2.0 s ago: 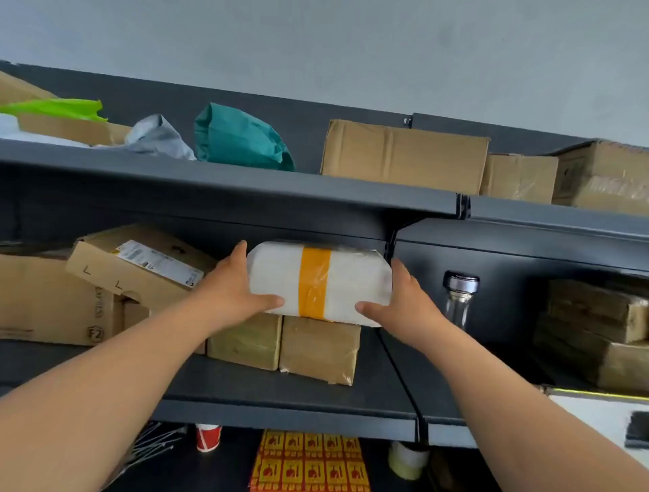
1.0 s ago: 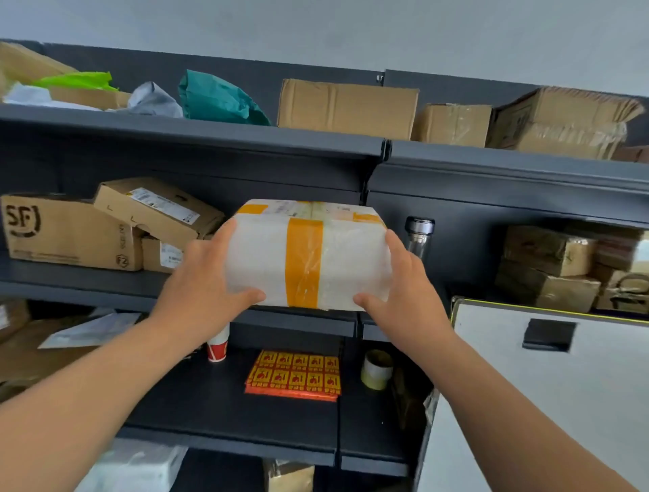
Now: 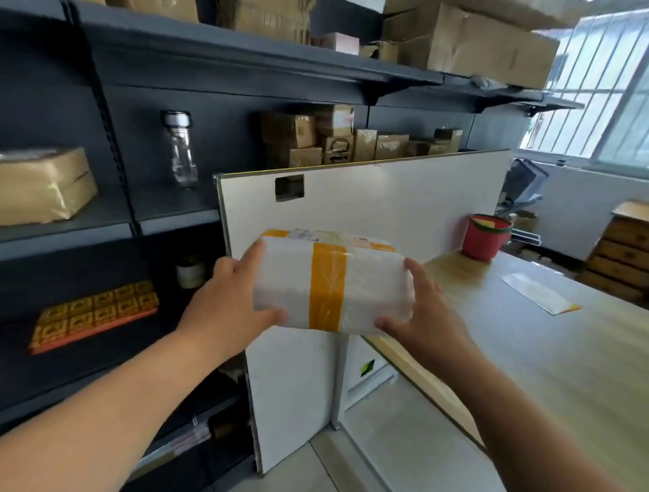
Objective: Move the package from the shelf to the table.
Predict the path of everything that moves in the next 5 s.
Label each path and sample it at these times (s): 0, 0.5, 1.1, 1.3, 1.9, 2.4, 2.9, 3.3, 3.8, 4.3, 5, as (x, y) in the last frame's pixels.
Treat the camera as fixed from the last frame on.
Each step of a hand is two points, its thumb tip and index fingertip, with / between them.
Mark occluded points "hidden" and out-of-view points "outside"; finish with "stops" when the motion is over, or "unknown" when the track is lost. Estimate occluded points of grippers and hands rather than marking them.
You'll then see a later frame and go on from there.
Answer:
white package with orange tape: (333, 282) (422, 273) (467, 272) stops
brown box with white label and handwriting: (20, 186) (20, 186) (20, 186) (20, 186) (20, 186) (20, 186) (20, 186) (20, 186) (20, 186) (52, 179) (57, 163)
left hand: (290, 310)/(263, 235) (401, 278)/(389, 236) (445, 274)/(439, 247) (442, 279)/(439, 253) (415, 261)/(408, 237) (340, 246)/(328, 211) (144, 274)/(94, 211) (16, 260)/outside (2, 201)/outside (34, 176)/outside (49, 190)/outside
right hand: (375, 321)/(404, 256) (453, 292)/(476, 259) (488, 290)/(507, 269) (486, 294)/(503, 275) (435, 264)/(444, 248) (368, 244)/(372, 222) (223, 250)/(222, 216) (102, 223)/(106, 184) (29, 181)/(41, 144) (65, 173)/(81, 143) (91, 191)/(93, 136)

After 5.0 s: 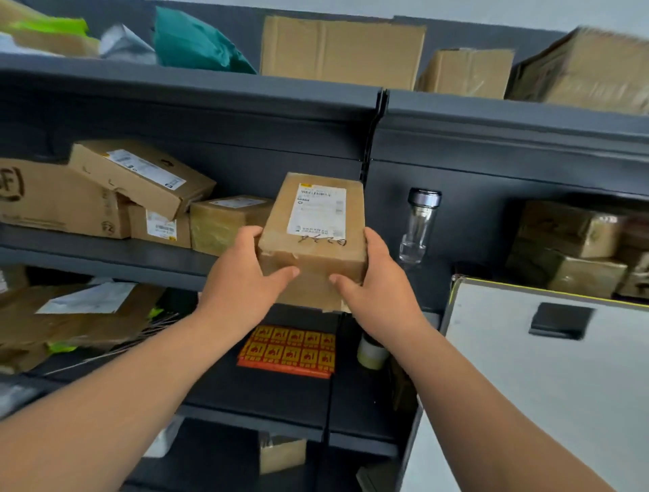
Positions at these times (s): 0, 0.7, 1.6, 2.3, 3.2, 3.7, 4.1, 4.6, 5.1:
brown box with white label and handwriting: (314, 238) (562, 402) outside outside outside stops
left hand: (298, 265)/(267, 224) outside/(512, 377) outside outside outside outside/(441, 389) (181, 464)/(165, 333) (176, 267)/(151, 209) (120, 191)/(80, 141)
right hand: (329, 274)/(354, 221) outside outside outside outside outside/(542, 444) (303, 435)/(330, 356) (235, 262)/(255, 235) (165, 201)/(195, 180)

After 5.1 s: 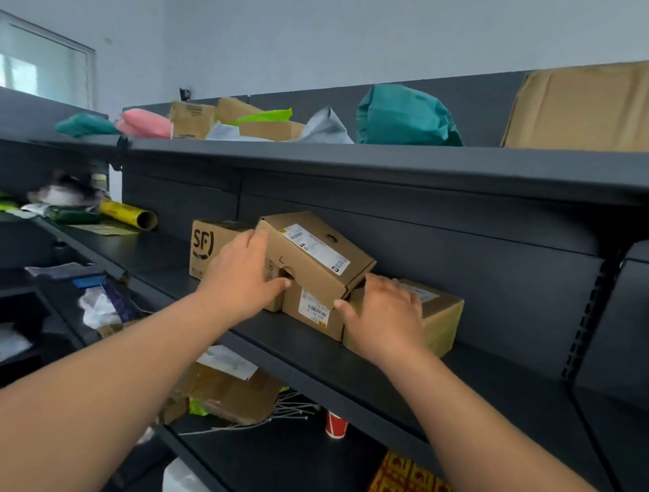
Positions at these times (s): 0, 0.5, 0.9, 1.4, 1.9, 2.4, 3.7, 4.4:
flat brown Huawei box: (316, 256) (311, 250) (314, 235) (450, 346) hidden hidden hidden hidden
left hand: (292, 278)/(268, 222) (295, 251)/(278, 203) (294, 246)/(272, 201) (411, 371)/(354, 289) unknown
right hand: (335, 295)/(368, 268) (324, 282)/(354, 262) (339, 277)/(369, 240) (525, 436)/(556, 350) unknown

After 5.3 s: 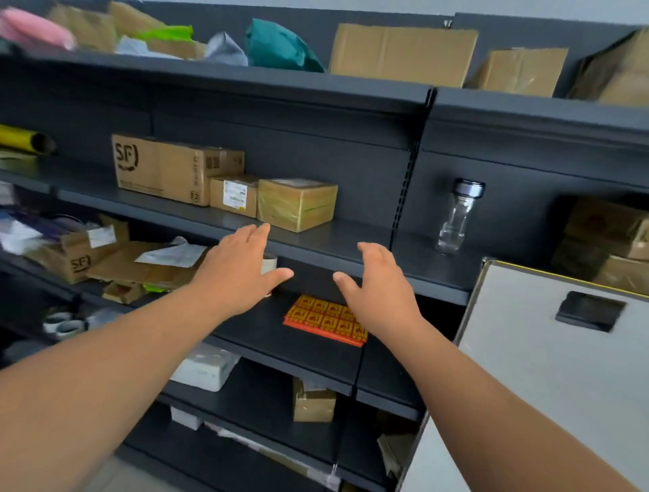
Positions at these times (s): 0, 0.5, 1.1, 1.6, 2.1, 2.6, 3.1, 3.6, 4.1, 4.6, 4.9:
brown box wrapped in yellowish tape: (297, 204) (297, 204) (304, 201) (310, 206) (347, 239) outside outside outside outside stops
left hand: (293, 267)/(266, 215) (282, 204)/(258, 177) (296, 196)/(276, 185) (303, 210)/(292, 196) (324, 269)/(308, 225) (648, 464)/(620, 370) outside outside outside outside/(648, 447) (464, 414)/(441, 343)
right hand: (336, 268)/(360, 237) (300, 205)/(321, 197) (317, 205)/(327, 187) (319, 213)/(335, 196) (346, 282)/(387, 239) outside outside outside outside outside (521, 432)/(529, 381)

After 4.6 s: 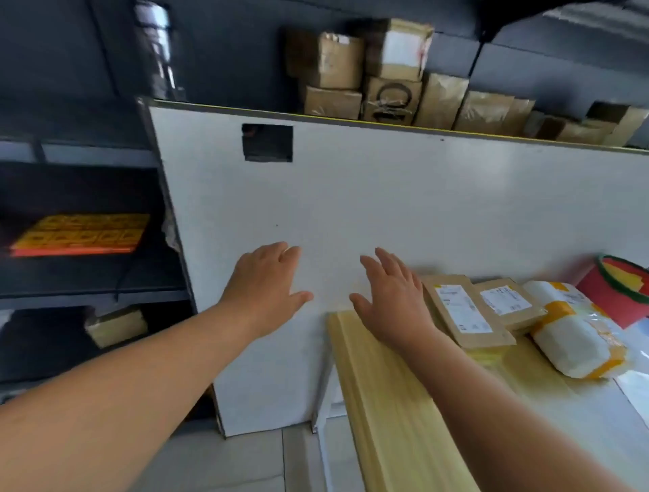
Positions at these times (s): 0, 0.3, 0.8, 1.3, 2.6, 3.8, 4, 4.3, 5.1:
small brown box with line drawing: outside outside outside outside outside outside (57, 256) (345, 288) (478, 299)
left hand: (315, 288)/(297, 247) (37, 276)/(5, 204) outside outside outside outside (30, 303)/(17, 237) (314, 317)/(294, 266) (453, 311)/(447, 291)
right hand: (352, 290)/(363, 250) (131, 272)/(152, 221) outside outside outside outside (85, 330)/(100, 294) (352, 338)/(409, 301) (485, 333)/(504, 322)

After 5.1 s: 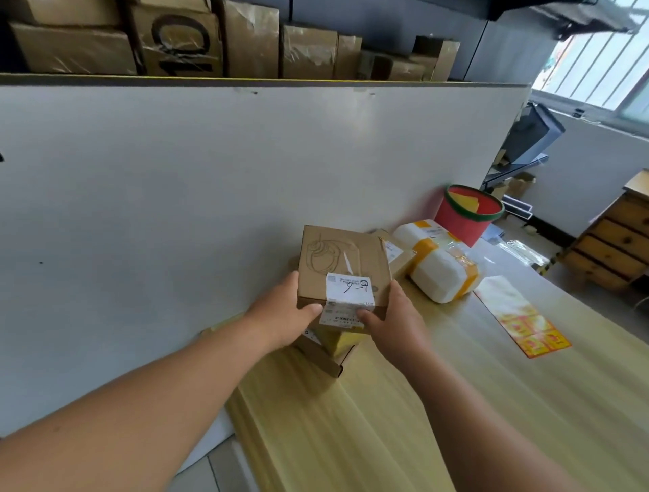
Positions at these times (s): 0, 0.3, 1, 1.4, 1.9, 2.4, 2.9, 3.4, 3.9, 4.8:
left hand: (320, 301)/(312, 276) (284, 293)/(253, 241) unknown
right hand: (359, 310)/(375, 291) (317, 281)/(351, 243) unknown

